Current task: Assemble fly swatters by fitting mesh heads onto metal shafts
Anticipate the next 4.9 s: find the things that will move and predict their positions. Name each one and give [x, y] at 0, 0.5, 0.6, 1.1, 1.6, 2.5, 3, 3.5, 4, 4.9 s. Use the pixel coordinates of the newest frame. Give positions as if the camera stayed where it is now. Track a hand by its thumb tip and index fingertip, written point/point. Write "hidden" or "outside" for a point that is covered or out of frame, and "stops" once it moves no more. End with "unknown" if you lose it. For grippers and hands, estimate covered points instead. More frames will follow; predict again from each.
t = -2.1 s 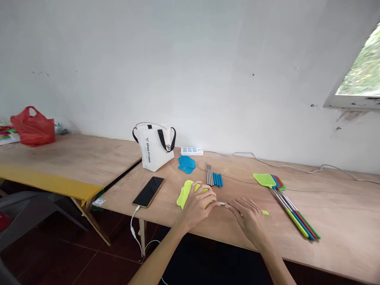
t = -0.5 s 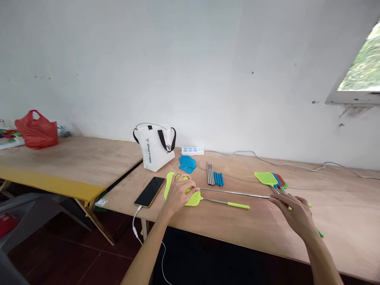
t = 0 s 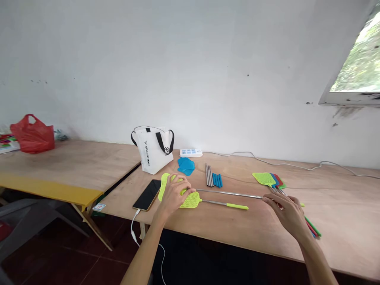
lime green telescopic fly swatter: [229, 193] [220, 198] [219, 198] [218, 204] [213, 200] stops
lime green telescopic fly swatter: [214, 203] [214, 203] [214, 203] [214, 203] [214, 203] [214, 203] [213, 204] [215, 199] [204, 193] [197, 183]
left hand: [195, 187]/[190, 193] [203, 193]/[201, 201] [203, 193]/[200, 200] [217, 203]/[212, 209] [209, 200]/[206, 203] [201, 194]/[204, 192] [199, 193]/[202, 192] [168, 172]/[175, 173] [206, 190]/[214, 194] [166, 170]/[171, 179]
right hand: [264, 199]/[263, 201] [245, 200]/[243, 204] [243, 200]/[242, 204] [225, 204]/[224, 209] [234, 203]/[230, 203] [238, 203]/[229, 197] [229, 206]/[227, 206] [234, 203]/[231, 205] [223, 205]/[219, 201] [255, 200]/[249, 202]

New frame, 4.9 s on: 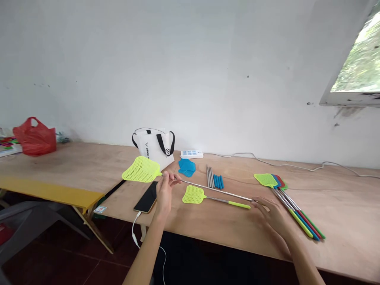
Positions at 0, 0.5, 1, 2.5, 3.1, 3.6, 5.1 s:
lime green telescopic fly swatter: [199, 185] [207, 196] [206, 196] [199, 188] [213, 185] [226, 186] [212, 198]
left hand: [168, 172]/[173, 182] [201, 186]/[213, 195] [218, 198]/[217, 201] [152, 169]/[159, 173] [162, 169]/[167, 175] [172, 172]/[176, 179] [217, 195]/[222, 200]
right hand: [258, 203]/[251, 204] [228, 209]/[224, 208] [220, 211]/[214, 205] [264, 205]/[264, 206] [281, 193]/[289, 194] [294, 193]/[294, 193] [242, 197]/[243, 196]

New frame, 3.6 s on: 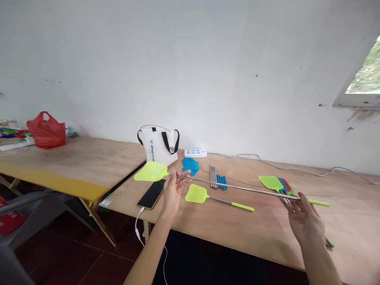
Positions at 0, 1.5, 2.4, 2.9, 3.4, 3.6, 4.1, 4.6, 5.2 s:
lime green telescopic fly swatter: [230, 186] [215, 197] [218, 206] [218, 207] [219, 208] [219, 207] [220, 207] [220, 203] [220, 200]
left hand: [176, 170]/[180, 177] [220, 195]/[225, 200] [229, 211]/[233, 216] [229, 217]/[225, 227] [223, 219]/[220, 228] [223, 218]/[220, 226] [222, 211]/[221, 218] [220, 212]/[223, 207] [222, 213]/[226, 209]
right hand: [300, 197]/[301, 197] [246, 198]/[247, 197] [245, 210]/[244, 214] [235, 211]/[234, 214] [225, 211]/[224, 217] [226, 212]/[225, 217] [227, 211]/[226, 214] [226, 211]/[225, 212] [226, 212]/[223, 208]

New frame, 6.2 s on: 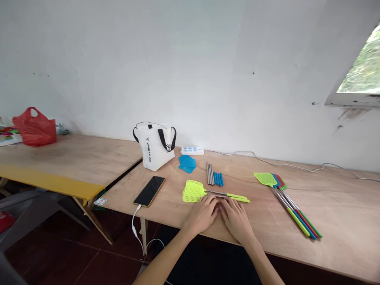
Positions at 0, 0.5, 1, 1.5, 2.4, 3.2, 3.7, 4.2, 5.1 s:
lime green telescopic fly swatter: [216, 192] [216, 192] [216, 195] [215, 200] [278, 196] [274, 196] [275, 195] [275, 195] [278, 198]
lime green telescopic fly swatter: [216, 196] [216, 196] [216, 197] [215, 203] [272, 198] [269, 198] [269, 198] [270, 196] [273, 199]
left hand: [217, 209]/[221, 206] [217, 209]/[221, 206] [219, 211]/[223, 208] [223, 215]/[220, 219] [222, 214]/[216, 222] stops
right hand: [222, 207]/[219, 205] [222, 207]/[219, 204] [224, 206]/[221, 199] [226, 206]/[220, 208] [281, 209]/[275, 204] [277, 206]/[275, 200] [279, 207]/[279, 207] [278, 202]/[279, 209] [239, 205]/[236, 196]

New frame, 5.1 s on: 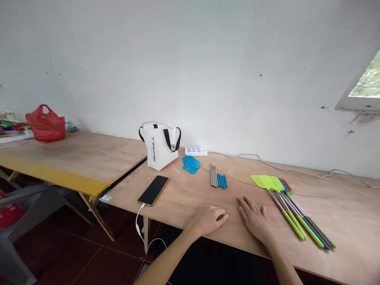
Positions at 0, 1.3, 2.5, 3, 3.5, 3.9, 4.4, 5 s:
pair of metal shafts: [213, 176] [213, 173] [216, 214] [203, 198] [203, 198] [207, 202] stops
pair of blue handle grips: [224, 182] [224, 182] [227, 196] stops
left hand: [227, 217]/[220, 224] [221, 194]/[221, 181] [216, 215]/[217, 212] [206, 200]/[205, 198] [207, 199]/[210, 198] [211, 204]/[214, 202] [195, 179]/[198, 173] [195, 175]/[195, 170]
right hand: [243, 208]/[240, 198] [224, 198]/[222, 187] [228, 217]/[224, 203] [229, 214]/[224, 201] [228, 210]/[223, 200] [228, 211]/[223, 204] stops

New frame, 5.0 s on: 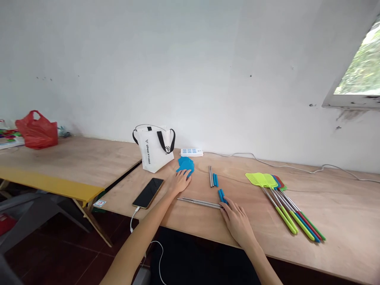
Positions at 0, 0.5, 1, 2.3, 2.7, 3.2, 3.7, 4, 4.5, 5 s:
pair of metal shafts: [200, 203] [200, 203] [200, 203] [209, 200] [209, 200] [211, 201] [212, 202] stops
pair of blue handle grips: [221, 196] [221, 196] [221, 196] [231, 194] [231, 194] [234, 194] stops
blue mesh swatter heads: [185, 168] [181, 176] [176, 186] [178, 194] [175, 192] [173, 196] stops
left hand: [190, 177]/[191, 171] [183, 184]/[185, 180] [179, 195]/[179, 192] [175, 205]/[179, 187] [182, 198]/[182, 184] [207, 204]/[211, 198] [206, 204]/[211, 197] [206, 203]/[211, 197] [206, 203]/[212, 199] [209, 204]/[209, 203]
right hand: [223, 210]/[219, 204] [223, 210]/[219, 205] [223, 210]/[220, 205] [232, 207]/[228, 203] [232, 207]/[228, 202] [232, 205]/[230, 201] [237, 206]/[234, 203] stops

